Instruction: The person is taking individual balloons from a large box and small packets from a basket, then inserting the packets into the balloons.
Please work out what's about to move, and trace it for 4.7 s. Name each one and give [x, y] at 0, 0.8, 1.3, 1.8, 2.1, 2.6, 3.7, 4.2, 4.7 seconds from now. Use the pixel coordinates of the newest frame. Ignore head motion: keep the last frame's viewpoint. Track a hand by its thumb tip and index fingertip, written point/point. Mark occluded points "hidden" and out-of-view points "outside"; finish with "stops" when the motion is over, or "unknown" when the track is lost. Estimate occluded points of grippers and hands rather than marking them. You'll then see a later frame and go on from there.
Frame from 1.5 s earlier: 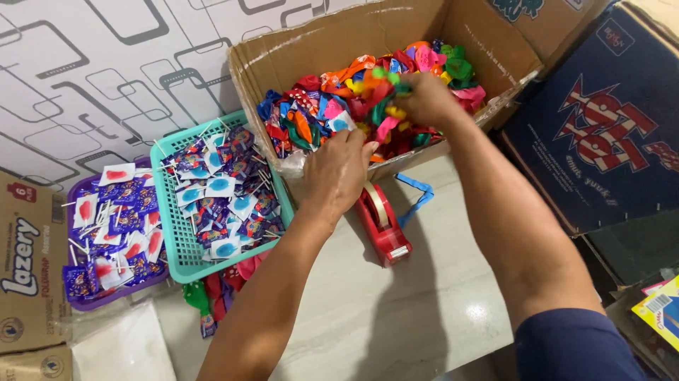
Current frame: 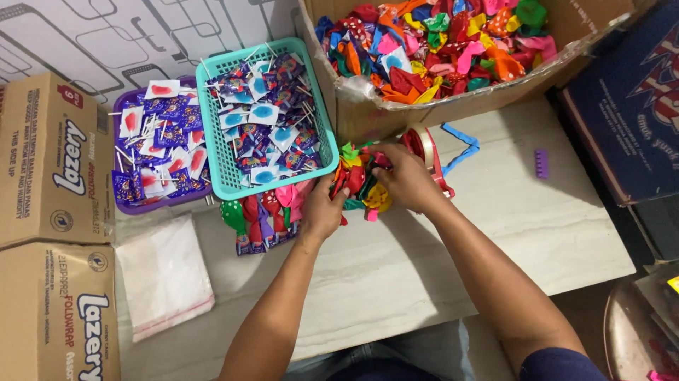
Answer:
bunch of assorted balloons: [361, 180] [366, 181] [360, 188] [362, 190] [371, 183] [362, 186] [369, 193] [372, 190] [363, 192]
bunch of long pink and red balloons: hidden [377, 162] [373, 159] [366, 160] [376, 162] [357, 184] [444, 133] [487, 154] [504, 160]
orange polka-dot balloon: hidden [397, 178] [394, 182] [392, 186] [391, 188] hidden [394, 192] stops
left hand: [350, 184]/[341, 169] [340, 193]/[332, 166] [327, 175]/[333, 158] [344, 190]/[348, 179] [361, 211]/[354, 202] [345, 180]/[352, 172] [345, 176]/[351, 165] [362, 217]/[362, 181] [346, 197]/[350, 186]
right hand: [374, 173]/[367, 149] [366, 226]/[363, 216] [384, 176]/[377, 163] [375, 158]/[373, 153] [402, 152]/[398, 139] [358, 193]/[353, 178] [461, 128]/[453, 121] [492, 151]/[496, 132] [380, 192]/[371, 182]

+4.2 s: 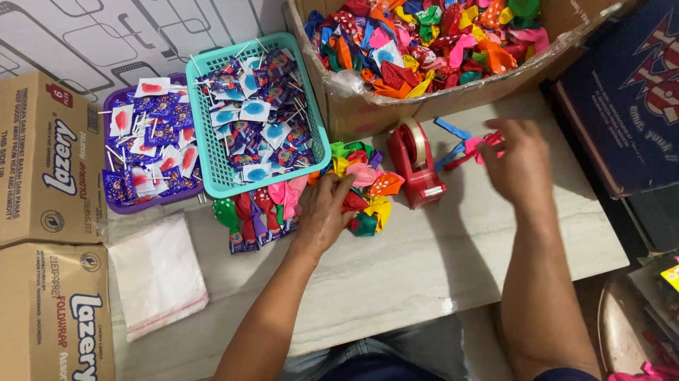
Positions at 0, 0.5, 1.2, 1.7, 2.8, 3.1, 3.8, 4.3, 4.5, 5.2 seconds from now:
bunch of long pink and red balloons: [480, 148] [498, 154] stops
red polka-dot balloon: [331, 213] [331, 213] [331, 213] [331, 213] [344, 219] [345, 220] [342, 232] stops
purple and white lollipop packet: hidden hidden hidden hidden hidden hidden hidden hidden [140, 176] [318, 234]
left hand: [353, 213]/[353, 178] [338, 193]/[341, 182] [336, 175]/[339, 166] [332, 180]/[332, 162] [366, 212]/[361, 191] [349, 231]/[342, 207] [180, 198]/[172, 194] [185, 171]/[182, 171] [162, 174]/[164, 174] [311, 238]/[309, 238]
right hand: [482, 145]/[486, 125] [371, 188]/[362, 178] [386, 166]/[380, 154] [384, 163]/[381, 153] [383, 181]/[373, 166] [367, 202]/[361, 182] [262, 198]/[257, 195] [228, 206]/[221, 197] [232, 195]/[224, 189] [320, 231]/[323, 221]

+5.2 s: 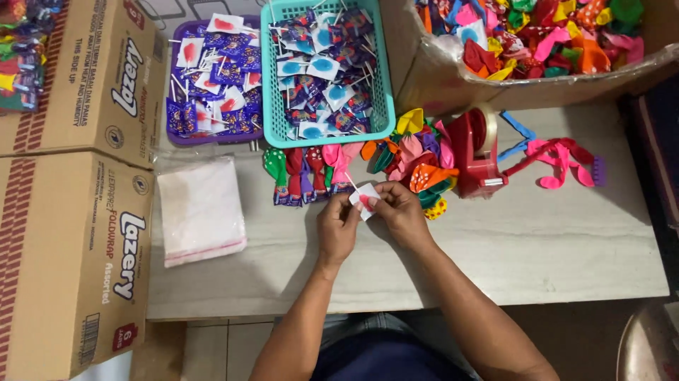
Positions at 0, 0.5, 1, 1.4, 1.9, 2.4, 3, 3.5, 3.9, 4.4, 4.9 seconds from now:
orange polka-dot balloon: [430, 176] [430, 176] [430, 176] [430, 176] [423, 177] [409, 175] [386, 180] [371, 191] [371, 189] [374, 190] [377, 170]
purple and white lollipop packet: [365, 200] [363, 210] [357, 215] [354, 210] [358, 217] [363, 218] [376, 237] stops
left hand: [358, 203]/[356, 203] [352, 205]/[353, 204] [354, 207]/[352, 208] [352, 206]/[348, 206] [350, 207]/[352, 210] [358, 208]/[360, 209] [376, 219]/[378, 224] [372, 218]/[374, 222] [368, 221]/[371, 223] [367, 223]/[362, 197] [370, 223]/[372, 209]
right hand: [368, 198]/[372, 189] [363, 210]/[367, 201] [358, 211]/[359, 205] [360, 214]/[357, 213] [445, 177]/[438, 169] [422, 169]/[419, 160] [390, 174]/[385, 168] [379, 188]/[378, 179] [373, 201]/[373, 178] [370, 210]/[375, 174] [390, 183]/[390, 159]

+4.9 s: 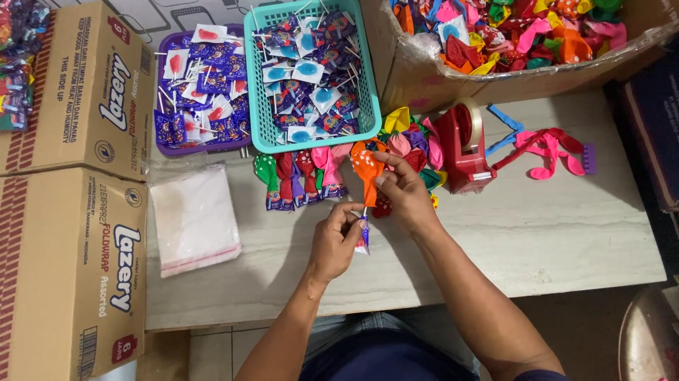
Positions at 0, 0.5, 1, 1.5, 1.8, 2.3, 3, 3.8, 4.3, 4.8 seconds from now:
orange polka-dot balloon: [367, 169] [361, 187] [354, 192] [358, 189] [358, 192] [352, 186] [342, 190] [353, 183] [357, 187] [343, 193]
purple and white lollipop packet: [363, 237] [361, 235] [352, 225] [352, 224] [352, 228] [351, 223] [356, 226] [356, 218] [356, 222] [359, 226]
left hand: [361, 222]/[363, 208] [359, 219]/[357, 209] [351, 209]/[347, 209] [351, 216]/[349, 210] [350, 219]/[347, 212] [344, 209]/[343, 206] [352, 214]/[351, 211] [348, 211]/[347, 209] [351, 210]/[347, 206] [359, 217]/[356, 217]
right hand: [379, 182]/[378, 158] [360, 204]/[365, 165] [359, 215]/[368, 184] [355, 218]/[362, 204] [357, 214]/[358, 210] [352, 219]/[354, 215] [360, 223]/[361, 210] [358, 212]/[363, 203] [361, 219]/[363, 211] [362, 219]/[361, 214]

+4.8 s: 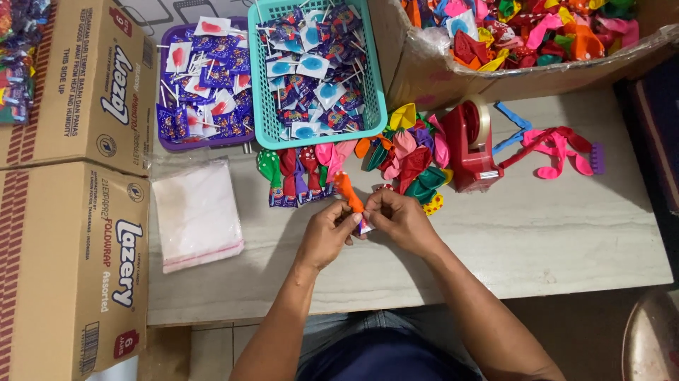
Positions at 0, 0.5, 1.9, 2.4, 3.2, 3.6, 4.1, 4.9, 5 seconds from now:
orange polka-dot balloon: [348, 190] [343, 190] [350, 187] [351, 185] [289, 170] stops
red polka-dot balloon: [383, 188] [383, 188] [383, 188] [383, 188] [381, 197] [382, 198] [361, 202] [353, 204] [352, 203]
purple and white lollipop packet: [363, 224] [362, 228] [357, 222] [354, 223] [304, 208] [279, 201] stops
left hand: [363, 215]/[361, 215] [364, 217]/[358, 216] [353, 217]/[352, 218] [348, 215]/[350, 218] [287, 194]/[279, 191] [342, 211]/[333, 201] [355, 209]/[355, 209] [209, 125]/[208, 130] [202, 118]/[204, 120]
right hand: [366, 218]/[366, 212] [358, 221]/[363, 216] [357, 217]/[357, 210] [355, 215]/[353, 211] [383, 194]/[378, 190] [393, 202]/[396, 192] [375, 194]/[372, 192] [374, 187]/[370, 189] [375, 187]/[371, 189]

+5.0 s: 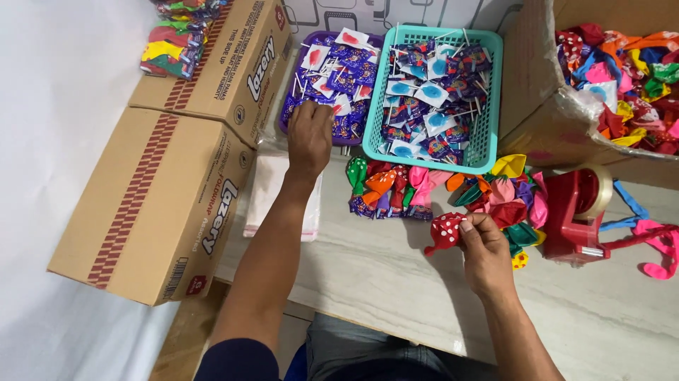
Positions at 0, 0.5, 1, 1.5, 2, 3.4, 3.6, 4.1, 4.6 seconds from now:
red polka-dot balloon: [446, 231] [450, 253] [455, 248] hidden hidden [461, 226] [458, 225] [450, 233] [468, 222]
purple and white lollipop packet: [311, 110] [439, 223] [445, 229] [441, 229] [442, 237] [446, 260] [444, 258] [436, 250] [435, 271]
left hand: [330, 114]/[331, 116] [410, 193]/[416, 193] [425, 207]/[425, 204] [434, 227]/[437, 229] [438, 229]/[440, 229] [448, 253]/[450, 248] [449, 247]/[451, 242] [436, 237]/[437, 232] [440, 260]/[439, 255]
right hand: [466, 223]/[461, 223] [455, 234]/[448, 228] [454, 228]/[453, 234] [445, 231]/[452, 235] [454, 235]/[449, 223] [476, 223]/[473, 207] [482, 223]/[486, 197] [454, 245]/[457, 242] [472, 221]/[475, 219]

